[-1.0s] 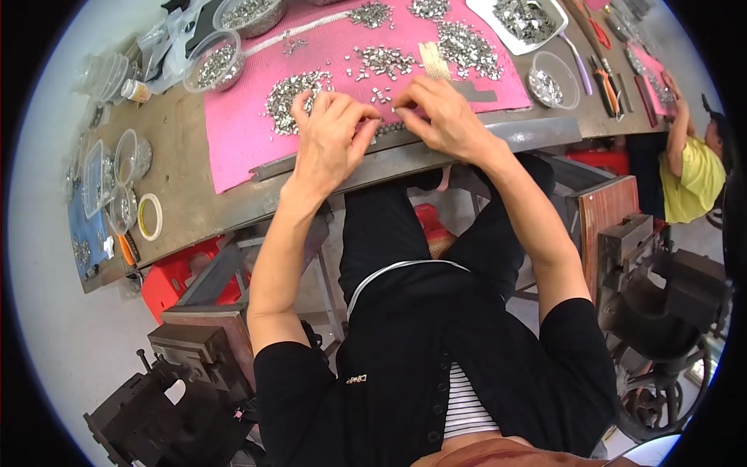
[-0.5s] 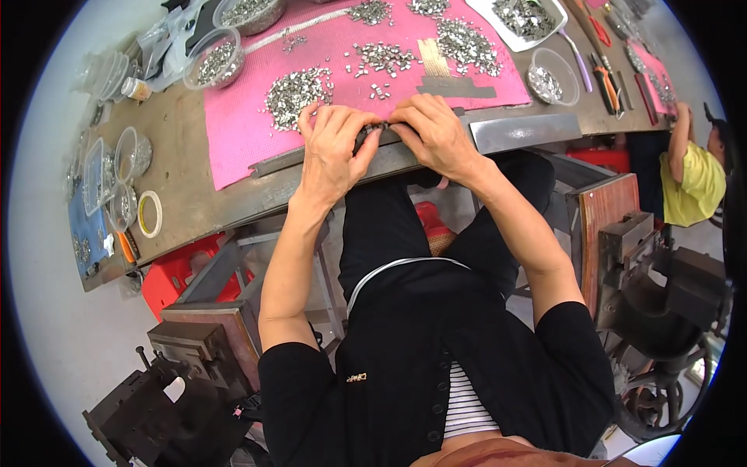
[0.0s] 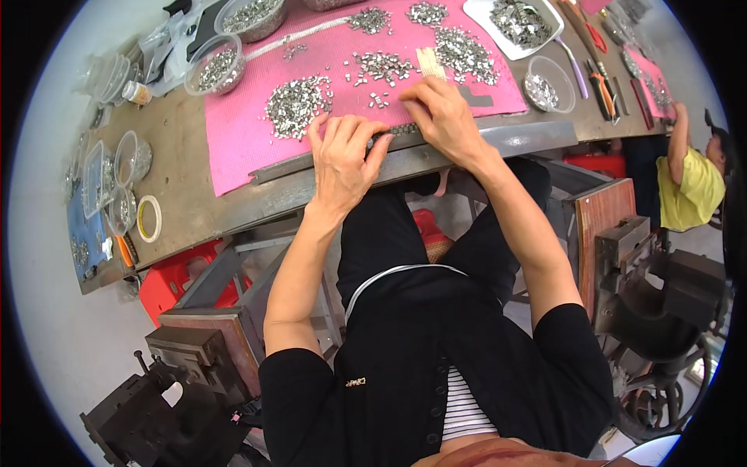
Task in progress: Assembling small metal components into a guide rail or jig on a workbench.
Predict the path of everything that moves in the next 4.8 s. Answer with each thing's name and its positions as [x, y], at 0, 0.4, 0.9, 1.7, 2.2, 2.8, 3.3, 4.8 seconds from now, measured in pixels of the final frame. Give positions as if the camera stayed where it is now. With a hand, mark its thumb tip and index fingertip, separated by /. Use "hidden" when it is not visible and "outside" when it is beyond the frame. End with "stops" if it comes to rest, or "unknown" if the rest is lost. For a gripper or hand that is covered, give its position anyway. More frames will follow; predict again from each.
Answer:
small silver metal piece: hidden [388, 80] [390, 87] [391, 105] [383, 102] [393, 108] [397, 126] hidden
left hand: [388, 138]/[383, 127] [384, 140]/[383, 130] [383, 138]/[382, 131] [374, 137]/[374, 129] [371, 138]/[372, 130] [376, 135]/[372, 129] [388, 130]/[376, 125] [362, 96]/[361, 91]
right hand: [408, 103]/[407, 98] [391, 82]/[397, 77] [397, 90]/[400, 86] [397, 110]/[398, 102] [385, 100]/[394, 94] [398, 108]/[404, 105] [402, 119]/[403, 113] [398, 89]/[400, 83]

